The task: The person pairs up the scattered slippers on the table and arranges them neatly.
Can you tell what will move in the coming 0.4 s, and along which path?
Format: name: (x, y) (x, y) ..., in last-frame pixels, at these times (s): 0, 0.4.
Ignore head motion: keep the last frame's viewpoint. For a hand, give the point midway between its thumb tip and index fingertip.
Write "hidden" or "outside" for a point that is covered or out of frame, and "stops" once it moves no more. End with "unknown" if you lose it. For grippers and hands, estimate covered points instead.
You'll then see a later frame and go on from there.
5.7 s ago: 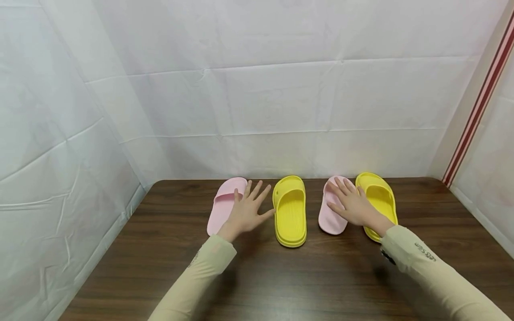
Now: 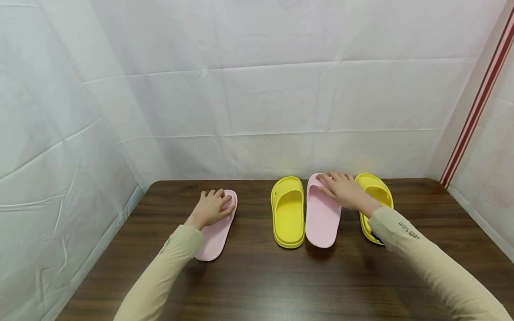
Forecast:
pink slipper: (323, 210) (310, 215)
right hand: (309, 183) (296, 185)

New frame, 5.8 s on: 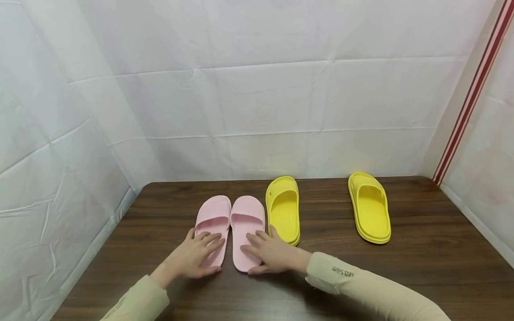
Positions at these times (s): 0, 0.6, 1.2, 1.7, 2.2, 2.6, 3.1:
left hand: (220, 248) (220, 247) (230, 243) (253, 234) (266, 221) (271, 210) (271, 189)
right hand: (241, 254) (245, 251) (263, 246) (288, 233) (308, 218) (321, 206) (337, 188)

